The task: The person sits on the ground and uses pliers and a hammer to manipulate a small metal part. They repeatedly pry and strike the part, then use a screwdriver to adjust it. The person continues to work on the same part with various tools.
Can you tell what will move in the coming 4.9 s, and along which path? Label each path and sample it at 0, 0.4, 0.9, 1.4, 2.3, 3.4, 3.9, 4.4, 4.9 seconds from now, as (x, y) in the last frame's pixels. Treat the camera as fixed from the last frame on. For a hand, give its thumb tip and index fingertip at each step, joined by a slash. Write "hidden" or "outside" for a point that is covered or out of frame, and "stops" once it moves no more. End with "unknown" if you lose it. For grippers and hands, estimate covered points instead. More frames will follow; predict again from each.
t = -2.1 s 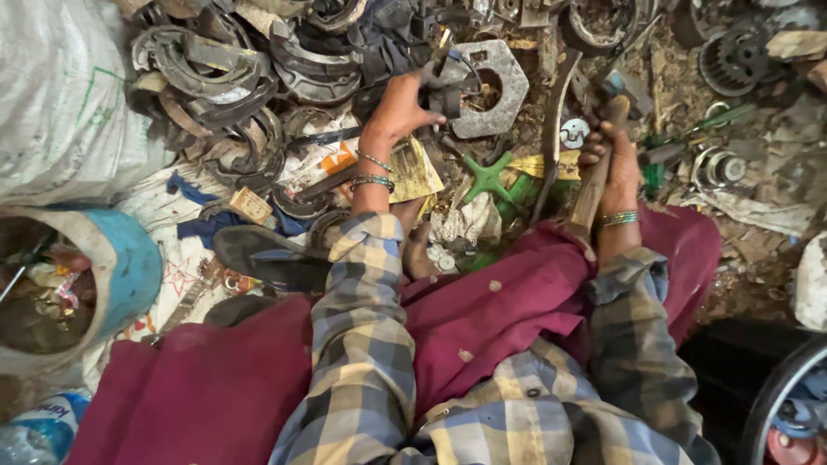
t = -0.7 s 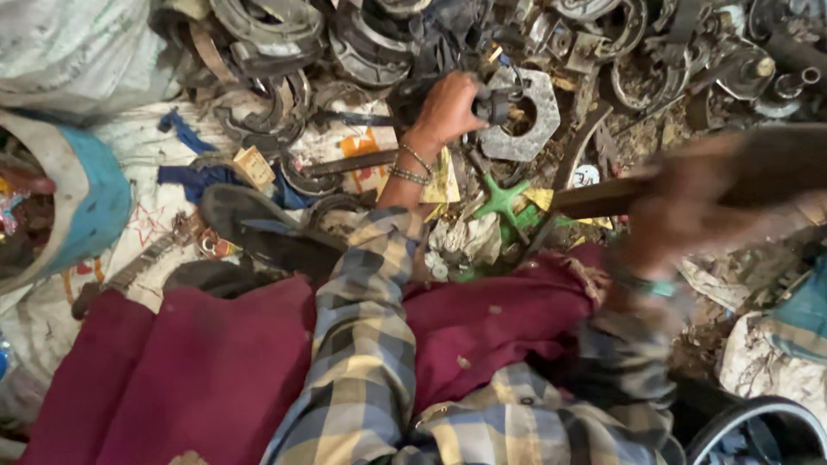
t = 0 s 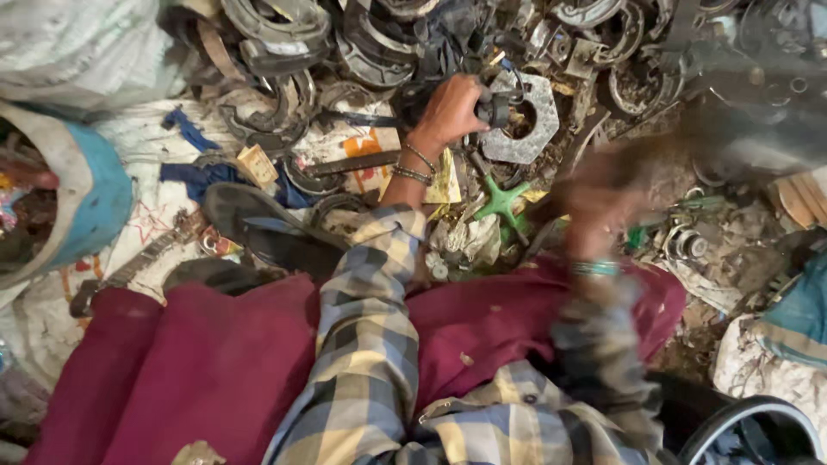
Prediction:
wooden-handled hammer: (659, 158) (762, 187) (645, 144) (534, 151) (722, 154) (538, 194) (525, 196) (527, 194) (531, 194)
black cylindrical part with copper terminals and wire: (490, 108) (485, 107) (483, 103) (483, 103) (487, 103) (453, 98) (440, 99) (445, 99) (455, 96)
left hand: (491, 119)/(490, 94) (490, 123)/(485, 90) (483, 118)/(481, 90) (484, 114)/(476, 90) (494, 120)/(489, 89) (464, 113)/(471, 73) (442, 111)/(463, 79) (458, 125)/(464, 72) (458, 129)/(473, 69)
right hand: (590, 154)/(642, 126) (727, 164)/(786, 144) (605, 159)/(634, 149) (511, 166)/(542, 147) (686, 154)/(736, 152) (516, 183)/(522, 189) (505, 190)/(516, 194) (507, 194)/(513, 193) (512, 190)/(517, 183)

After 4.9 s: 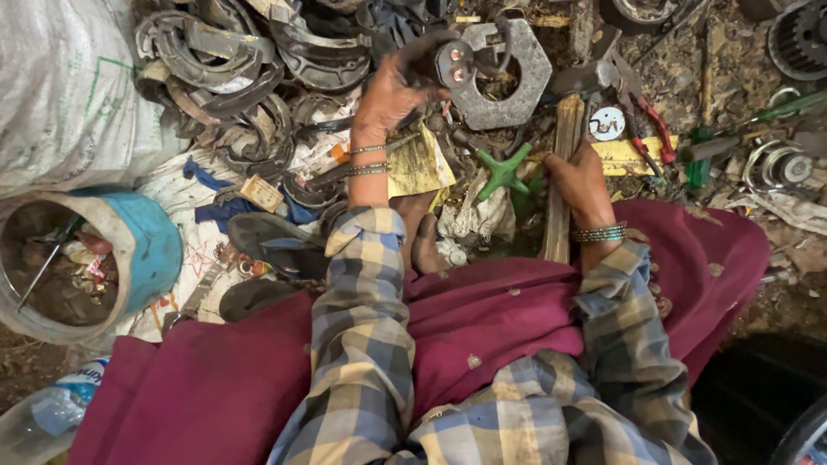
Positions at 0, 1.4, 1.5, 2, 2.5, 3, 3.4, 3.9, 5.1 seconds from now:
wooden-handled hammer: (566, 145) (566, 145) (567, 144) (568, 146) (568, 147) (570, 150) (746, 98) (775, 85) (565, 101)
black cylindrical part with copper terminals and wire: (446, 63) (442, 82) (451, 87) (453, 83) (459, 72) (474, 55) (494, 54) (504, 52) (493, 46)
left hand: (459, 98)/(458, 28) (460, 86)/(458, 67) (472, 78)/(464, 68) (471, 106)/(464, 60) (476, 92)/(461, 44) (497, 66)/(480, 14) (516, 63)/(495, 19) (520, 65)/(498, 25) (509, 60)/(487, 25)
right hand: (541, 146)/(548, 136) (544, 151)/(555, 150) (545, 150)/(555, 149) (548, 151)/(559, 146) (543, 133)/(549, 130) (553, 119)/(601, 80) (760, 20)/outside (766, 7)/outside (564, 82)/(594, 85)

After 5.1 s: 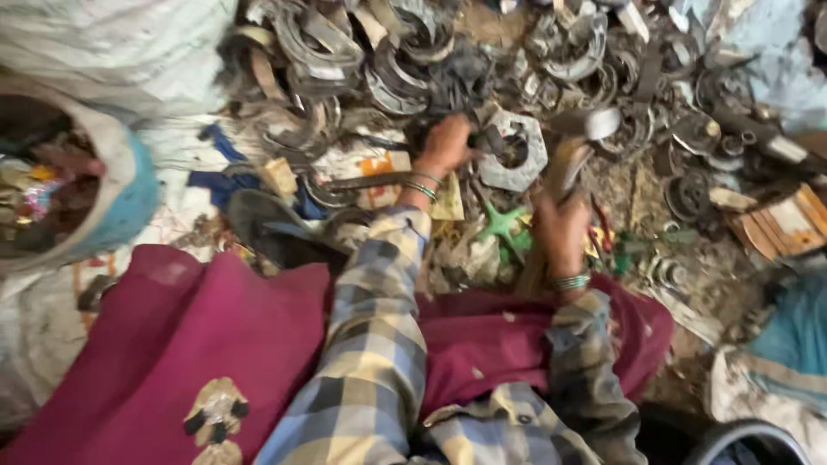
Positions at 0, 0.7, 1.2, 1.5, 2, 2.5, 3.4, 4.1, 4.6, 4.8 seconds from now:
wooden-handled hammer: (563, 178) (582, 197) (568, 233) (554, 228) (561, 232) stops
black cylindrical part with copper terminals and wire: (483, 138) (474, 139) (460, 120) (532, 52) (617, 30) (564, 57) (615, 15) (501, 99) (467, 119) (475, 116)
screwdriver with dark handle and yellow-sleeved shaft: (647, 244) (647, 244) (647, 244) (647, 244) (647, 244) (647, 244) (647, 244) (647, 244) (654, 240) (679, 229)
left hand: (493, 152)/(483, 122) (479, 154)/(467, 125) (488, 132)/(475, 95) (562, 94)/(558, 55) (650, 69)/(641, 45) (628, 17)/(608, 30) outside (495, 61)/(524, 81) (464, 80)/(482, 91) (472, 79)/(493, 101)
right hand: (538, 177)/(554, 187) (550, 188)/(564, 188) (543, 184)/(524, 196) (510, 183)/(513, 206) (474, 233)/(481, 236) (485, 243)/(489, 251) (482, 285)/(485, 291) (593, 218)/(624, 219) (621, 231)/(655, 251) (677, 215)/(665, 222)

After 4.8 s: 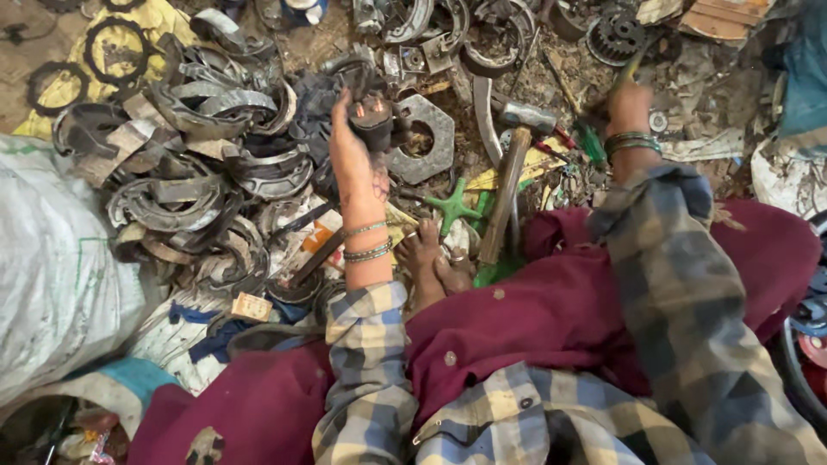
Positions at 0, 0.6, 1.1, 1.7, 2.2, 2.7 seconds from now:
black cylindrical part with copper terminals and wire: (371, 121) (363, 121) (355, 130) (356, 137) (361, 133) (382, 131)
screwdriver with dark handle and yellow-sleeved shaft: (625, 80) (481, 180) (455, 205) (458, 203) (460, 199) hidden
left hand: (342, 96)/(376, 96) (287, 108)/(349, 80) (268, 122)/(339, 84) (284, 121)/(358, 92) (314, 114)/(363, 108) (337, 114)/(378, 127)
right hand: (625, 53)/(620, 66) (533, 184)/(530, 149) (503, 206)/(495, 176) (506, 204)/(494, 173) (500, 209)/(490, 173) (558, 107)/(574, 71)

